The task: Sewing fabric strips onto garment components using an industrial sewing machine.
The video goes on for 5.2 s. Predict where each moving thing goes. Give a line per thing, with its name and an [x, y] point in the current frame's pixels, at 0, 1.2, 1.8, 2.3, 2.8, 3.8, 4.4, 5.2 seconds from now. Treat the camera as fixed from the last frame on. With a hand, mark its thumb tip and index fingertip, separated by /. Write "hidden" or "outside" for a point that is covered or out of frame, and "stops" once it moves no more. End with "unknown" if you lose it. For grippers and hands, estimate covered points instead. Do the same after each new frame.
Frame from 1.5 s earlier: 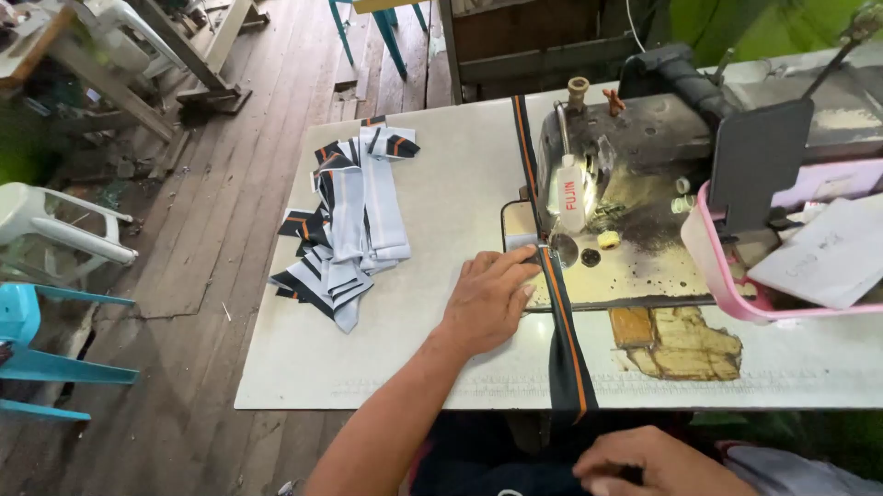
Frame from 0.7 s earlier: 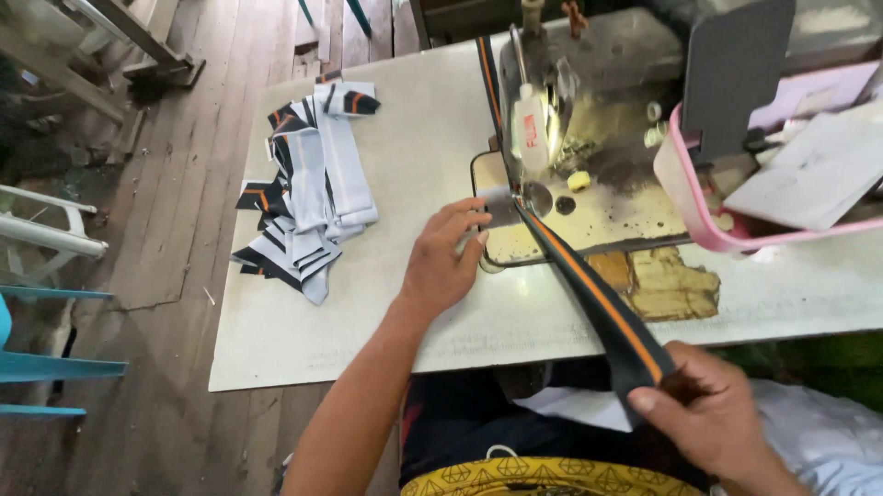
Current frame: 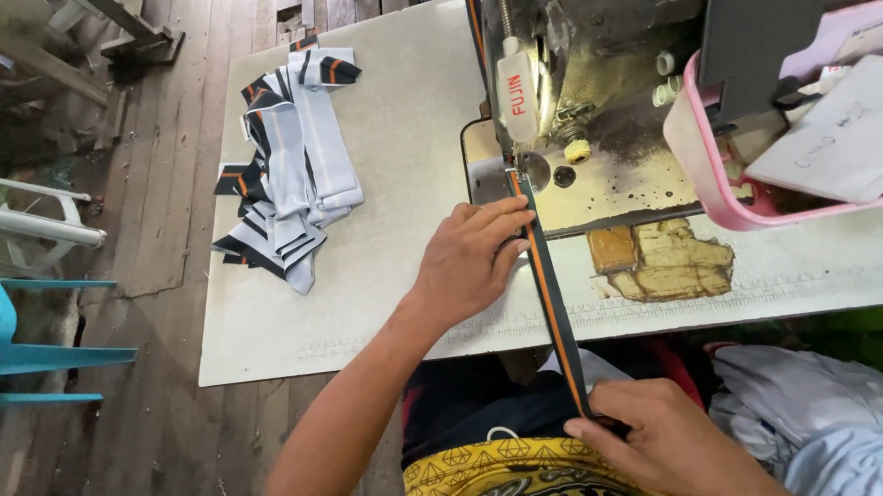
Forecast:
long black fabric strip with orange stripe: [546, 282] [541, 263] [537, 262] [537, 248] [531, 231] [535, 248] [539, 277] [536, 275]
left hand: [524, 242]/[533, 215] [547, 282]/[528, 224] [544, 278]/[528, 223] [541, 272]/[527, 219] [532, 238]/[521, 186] [488, 190]/[492, 168] [487, 241]/[495, 218] [536, 277]/[526, 227]
right hand: [570, 423]/[619, 431] [558, 412]/[597, 422] [578, 380]/[583, 381] [549, 333]/[556, 304] [542, 299]/[546, 269] [584, 362]/[620, 307] [562, 423]/[589, 427] [547, 415]/[568, 420]

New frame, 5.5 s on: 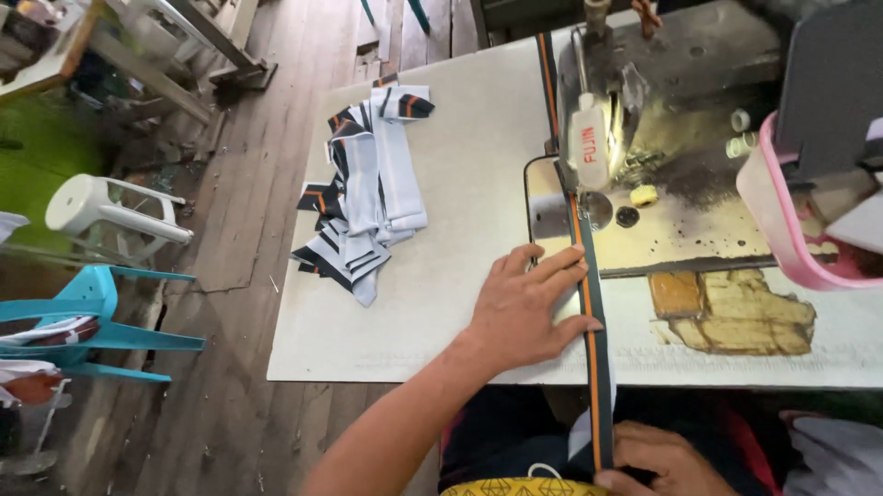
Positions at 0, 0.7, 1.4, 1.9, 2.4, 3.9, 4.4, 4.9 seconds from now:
long black fabric strip with orange stripe: [590, 296] [587, 304] [588, 290] [589, 284] [586, 257] hidden hidden [594, 304]
left hand: [599, 326]/[584, 265] [596, 328]/[582, 266] [595, 328]/[583, 263] [590, 320]/[581, 259] [591, 259]/[576, 213] [546, 332]/[538, 287] [545, 332]/[538, 293] [535, 308]/[540, 274]
right hand: [596, 474]/[595, 472] [599, 465]/[594, 477] [633, 418]/[629, 401] [596, 398]/[592, 349] [589, 353]/[591, 285] unknown

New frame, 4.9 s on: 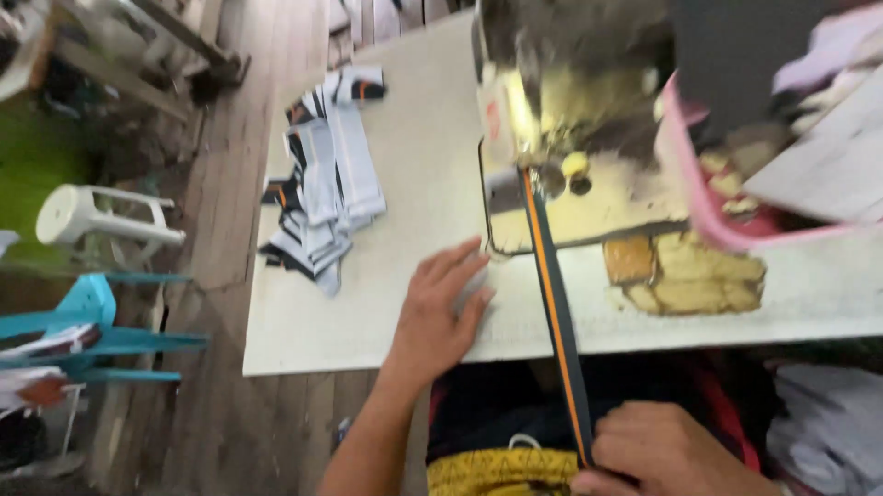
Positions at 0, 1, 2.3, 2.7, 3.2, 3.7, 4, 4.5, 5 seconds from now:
long black fabric strip with orange stripe: [549, 282] [545, 286] [535, 254] [532, 235] [532, 232] [532, 228] [540, 227] [554, 232] [548, 265]
left hand: [485, 293]/[488, 259] [546, 297]/[534, 251] [542, 296]/[529, 240] [537, 248]/[528, 196] [532, 218]/[523, 174] [516, 203]/[513, 168] [510, 206]/[508, 172] [508, 215]/[506, 177] [487, 296]/[487, 257]
right hand: [572, 481]/[619, 473] [555, 457]/[599, 466] [539, 353]/[541, 309] [538, 313]/[531, 256] [541, 282]/[532, 230] [596, 412]/[609, 369] [565, 405]/[568, 383] [591, 429]/[598, 422] [574, 449]/[617, 455]

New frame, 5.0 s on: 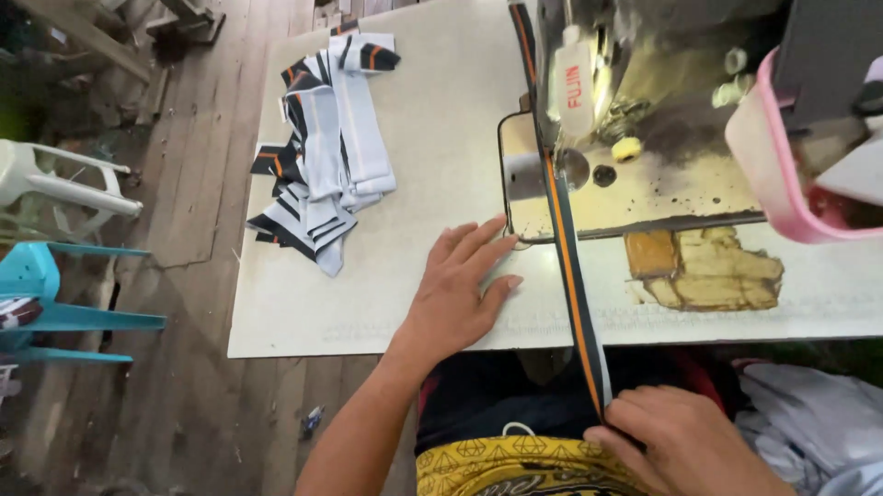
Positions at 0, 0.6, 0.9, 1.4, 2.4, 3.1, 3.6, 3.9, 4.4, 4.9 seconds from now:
long black fabric strip with orange stripe: [567, 255] [572, 265] [569, 258] [567, 257] [562, 233] [555, 209] [551, 196] [554, 202] [556, 217] [561, 247]
left hand: [512, 281]/[513, 242] [571, 289]/[565, 243] [575, 295]/[564, 244] [574, 301]/[562, 250] [568, 290]/[558, 234] [555, 220]/[549, 170] [551, 209]/[547, 160] [536, 190]/[540, 157] [527, 269]/[534, 225] [518, 353]/[527, 327]
right hand: [587, 439]/[629, 446] [592, 432]/[632, 453] [581, 417]/[615, 437] [576, 416]/[614, 439] [568, 352]/[571, 306] [552, 287]/[556, 234] [560, 280]/[557, 233] [603, 397]/[587, 393] [576, 374]/[560, 370] [576, 384]/[589, 398]

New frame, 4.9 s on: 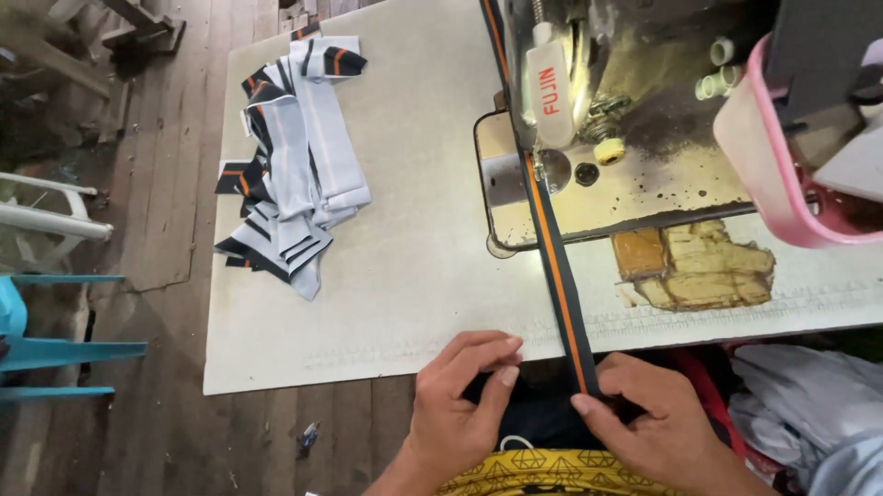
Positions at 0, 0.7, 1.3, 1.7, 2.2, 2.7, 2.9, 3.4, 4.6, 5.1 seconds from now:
long black fabric strip with orange stripe: [550, 248] [552, 267] [553, 256] [550, 240] [544, 231] [543, 223] [541, 216] [543, 204] [536, 179] [542, 218]
left hand: [513, 368]/[521, 339] [559, 358]/[573, 361] [567, 358]/[566, 378] [524, 264]/[524, 251] [556, 283]/[540, 229] [556, 278]/[540, 230] [560, 285]/[545, 238] [560, 287]/[548, 239] [542, 188]/[527, 150] [540, 269]/[546, 246]
right hand: [576, 393]/[590, 405] [565, 405]/[571, 402] [582, 352]/[570, 332] [574, 351]/[564, 342] [568, 359]/[562, 349] [567, 361]/[558, 353] [566, 361]/[557, 352] [571, 364]/[559, 354] [555, 258]/[546, 255] [599, 303]/[593, 283]

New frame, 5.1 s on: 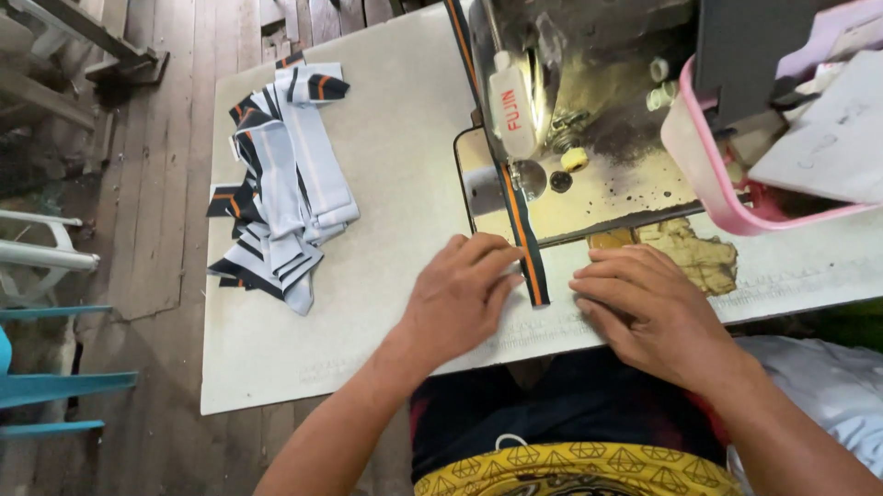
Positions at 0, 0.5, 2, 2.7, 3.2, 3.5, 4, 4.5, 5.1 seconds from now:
long black fabric strip with orange stripe: [520, 227] [523, 224] [519, 210] [514, 192] [511, 182] [509, 189] [509, 191] [508, 190] [507, 184]
left hand: [521, 275]/[526, 253] [541, 296]/[535, 290] [530, 266]/[525, 237] [512, 210]/[512, 187] [518, 211]/[519, 196] [495, 214]/[508, 203] [469, 211]/[481, 210] [506, 234]/[515, 219] [502, 235]/[519, 214]
right hand: [577, 304]/[570, 286] [571, 308]/[563, 297] [560, 338]/[536, 302] [553, 297]/[527, 241] [547, 283]/[526, 231] [548, 276]/[527, 231] stops

